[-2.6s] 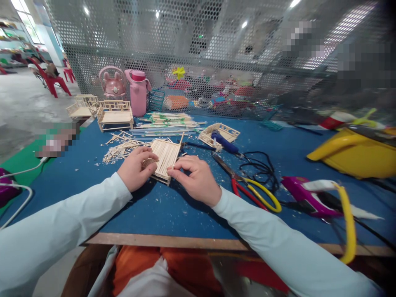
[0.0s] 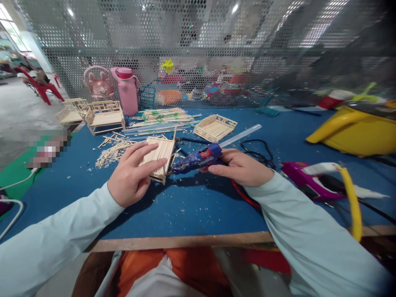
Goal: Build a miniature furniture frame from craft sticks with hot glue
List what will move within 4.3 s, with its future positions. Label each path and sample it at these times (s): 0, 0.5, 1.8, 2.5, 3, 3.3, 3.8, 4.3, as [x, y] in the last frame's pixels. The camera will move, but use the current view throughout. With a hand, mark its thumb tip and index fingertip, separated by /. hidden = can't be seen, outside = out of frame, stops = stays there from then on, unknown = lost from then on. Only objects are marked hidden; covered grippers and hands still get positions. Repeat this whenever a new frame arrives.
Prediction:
blue hot glue gun: [200, 158] [199, 157] [195, 153] [201, 150] [223, 127] [233, 111] [215, 127] [217, 130]
left hand: [143, 173]/[166, 162] [143, 174]/[167, 162] [143, 174]/[168, 162] [143, 172]/[168, 161] [142, 169]/[159, 154] [147, 170]/[159, 160] [154, 168]/[158, 162] [155, 168]/[158, 165]
right hand: [205, 168]/[199, 169] [203, 166]/[195, 165] [202, 161]/[194, 160] [210, 158]/[207, 160] [225, 136]/[219, 140] [232, 120]/[228, 115] [225, 126]/[215, 118] [165, 167]/[164, 168]

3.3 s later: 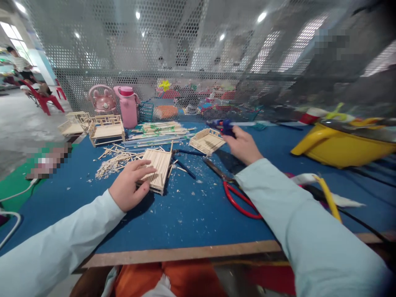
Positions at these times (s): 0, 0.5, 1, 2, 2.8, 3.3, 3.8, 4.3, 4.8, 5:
blue hot glue gun: [223, 127] [209, 141] [212, 143] stops
right hand: [223, 135]/[219, 130] [217, 140]/[208, 133] [162, 178]/[162, 179] [164, 178]/[166, 182] [165, 179]/[166, 181] [174, 178]/[160, 174] [174, 177]/[163, 177] [174, 177]/[163, 177] [173, 177]/[164, 176] [175, 179]/[162, 171]

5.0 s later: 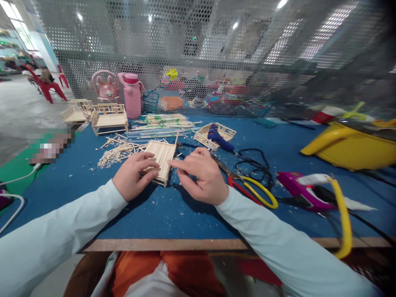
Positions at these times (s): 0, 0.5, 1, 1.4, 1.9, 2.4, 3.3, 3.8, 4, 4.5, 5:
slatted craft-stick platform with two posts: [160, 161] [157, 161] [156, 174] [163, 182] [163, 181] [166, 181] stops
left hand: [156, 171]/[159, 168] [145, 154]/[144, 150] [149, 178]/[140, 171] [167, 212]/[151, 190] [130, 184]/[125, 169] [143, 197]/[145, 185] [136, 162]/[137, 157] [144, 161]/[142, 163] [144, 161]/[143, 164] [145, 162]/[141, 164] [145, 163]/[143, 159]
right hand: [180, 172]/[166, 163] [191, 166]/[196, 165] [192, 164]/[188, 159] [194, 162]/[191, 160] [198, 191]/[193, 195] [194, 176]/[185, 180] [196, 158]/[189, 150] [197, 155]/[190, 151] [197, 156]/[188, 151] [190, 155]/[191, 158] [190, 155]/[191, 160]

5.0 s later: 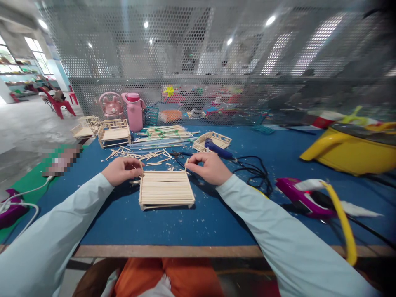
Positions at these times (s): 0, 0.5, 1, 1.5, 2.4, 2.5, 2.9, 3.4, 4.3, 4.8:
left hand: [145, 172]/[144, 169] [148, 161]/[146, 166] [147, 159]/[146, 163] [146, 159]/[145, 163] [134, 146]/[138, 158] [133, 146]/[139, 158] [127, 146]/[127, 149] [131, 159]/[130, 160] [133, 149]/[137, 143] [136, 151]/[138, 154]
right hand: [186, 164]/[188, 169] [186, 164]/[189, 169] [186, 164]/[189, 169] [186, 165]/[189, 170] [196, 160]/[185, 160] [196, 160]/[185, 161] [196, 160]/[185, 162] [195, 160]/[185, 162] [195, 153]/[189, 154] [191, 154]/[188, 155]

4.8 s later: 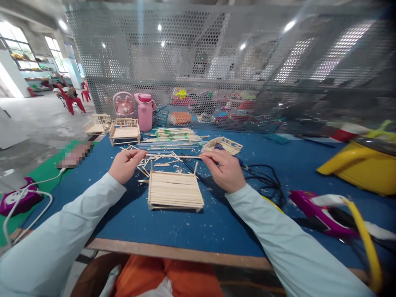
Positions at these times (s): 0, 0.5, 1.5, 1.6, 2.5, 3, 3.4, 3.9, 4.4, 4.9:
left hand: [147, 151]/[148, 154] [150, 156]/[150, 157] [151, 158]/[151, 158] stops

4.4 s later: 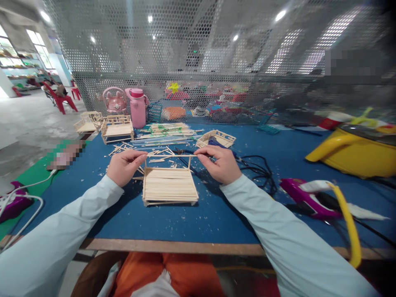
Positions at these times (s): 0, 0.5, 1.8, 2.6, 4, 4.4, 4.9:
long thin wooden stick: [171, 155] [170, 153] [167, 159] hidden [141, 138] stops
left hand: [145, 156]/[147, 155] [145, 155]/[147, 152] [151, 156]/[152, 148] [139, 140]/[142, 141] [136, 152]/[135, 156] stops
right hand: [199, 155]/[194, 157] [197, 151]/[193, 154] [195, 155]/[191, 158] [213, 153]/[190, 159] [207, 153]/[191, 159] [208, 154]/[191, 152] [225, 140]/[211, 137]

